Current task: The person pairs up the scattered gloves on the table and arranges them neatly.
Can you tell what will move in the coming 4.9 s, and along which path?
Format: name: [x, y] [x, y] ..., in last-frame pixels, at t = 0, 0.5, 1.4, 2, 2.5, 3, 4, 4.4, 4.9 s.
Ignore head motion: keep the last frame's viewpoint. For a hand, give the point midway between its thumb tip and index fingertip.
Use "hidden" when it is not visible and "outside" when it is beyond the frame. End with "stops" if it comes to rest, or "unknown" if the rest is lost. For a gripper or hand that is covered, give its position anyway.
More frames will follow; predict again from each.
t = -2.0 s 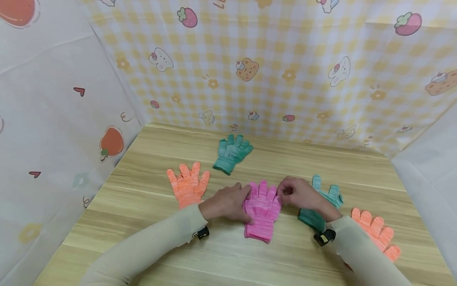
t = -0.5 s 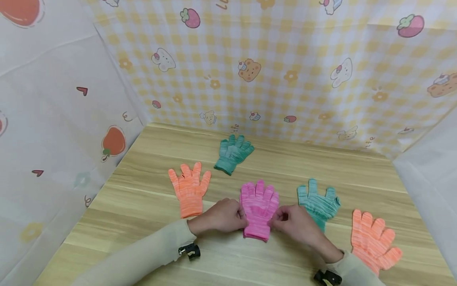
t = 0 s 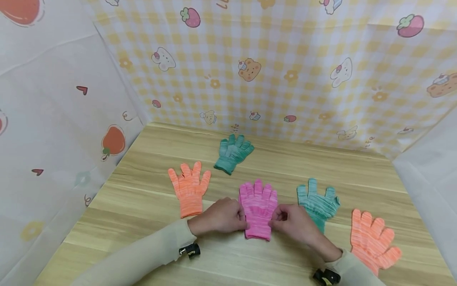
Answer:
left hand: [241, 228] [239, 189] [239, 197] [238, 191] [253, 204] [252, 205] [244, 196] [244, 184] [248, 187]
right hand: [269, 225] [263, 191] [249, 188] [257, 182] [270, 199] [274, 203] [273, 195] [260, 187] [256, 192]

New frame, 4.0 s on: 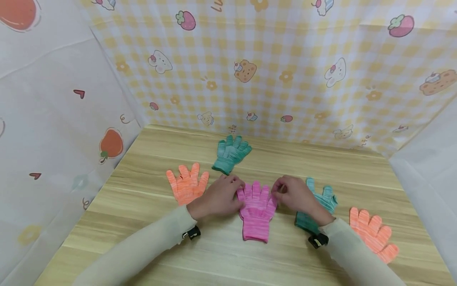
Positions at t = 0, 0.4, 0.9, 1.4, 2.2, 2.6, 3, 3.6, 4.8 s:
left hand: [242, 196] [242, 185] [246, 187] [245, 186] [243, 186] [239, 189] [245, 196] [244, 206] [241, 201]
right hand: [271, 195] [258, 187] [254, 193] [254, 193] [258, 190] [267, 189] [265, 192] [266, 193] [275, 192]

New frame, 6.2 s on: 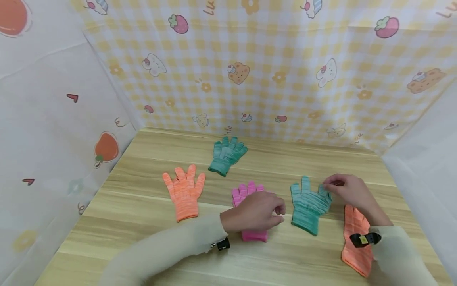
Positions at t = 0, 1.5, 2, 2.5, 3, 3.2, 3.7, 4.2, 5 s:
teal knit glove: [310, 207] [311, 207] [307, 219] stops
left hand: [280, 220] [291, 225] [291, 244] [290, 248] stops
right hand: [322, 186] [322, 186] [312, 193] [309, 193] [302, 196] [300, 204] [301, 209] [301, 206] [298, 205]

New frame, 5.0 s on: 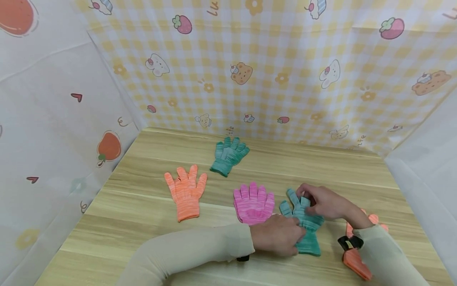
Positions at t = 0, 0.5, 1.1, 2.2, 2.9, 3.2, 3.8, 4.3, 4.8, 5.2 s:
teal knit glove: [307, 222] [307, 222] [306, 221] [308, 220] [309, 219] [309, 218] [308, 219] [308, 221] [289, 224] [289, 224]
left hand: [295, 250] [296, 250] [294, 250] [304, 242] [305, 243] [306, 239] [304, 237] [305, 239] [303, 231] [277, 202]
right hand: [299, 206] [302, 202] [311, 195] [321, 202] [303, 198] [304, 199] [314, 218] [316, 219] [311, 204] [298, 183]

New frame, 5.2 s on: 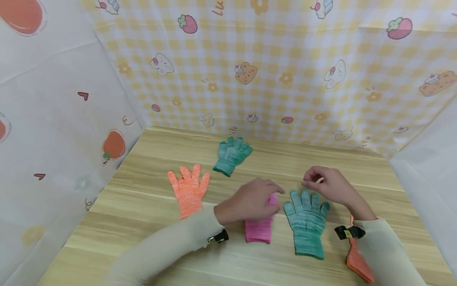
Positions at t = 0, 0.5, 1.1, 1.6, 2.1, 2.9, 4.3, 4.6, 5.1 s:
teal knit glove: [232, 156] [232, 156] [232, 156] [231, 155] [231, 156] [233, 158] [268, 165] [281, 172] [296, 187]
left hand: [281, 202] [238, 173] [217, 164] [213, 167] [211, 169] [211, 168] [252, 173] [263, 182] [280, 201]
right hand: [302, 183] [283, 163] [260, 151] [254, 147] [246, 145] [248, 148] [285, 149] [298, 156] [313, 167]

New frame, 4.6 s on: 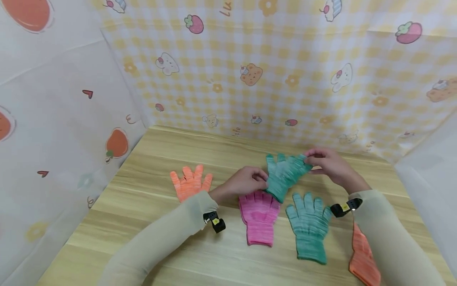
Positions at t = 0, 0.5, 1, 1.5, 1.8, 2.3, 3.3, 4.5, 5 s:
teal knit glove: [285, 175] [300, 190] [314, 205] [315, 216] [316, 220] stops
left hand: [266, 184] [284, 204] [299, 224] [308, 245] [310, 251] [310, 253] [305, 257] [311, 254] [307, 249]
right hand: [302, 158] [317, 170] [328, 180] [329, 188] [329, 192] [327, 195] [319, 201] [326, 206] [330, 203]

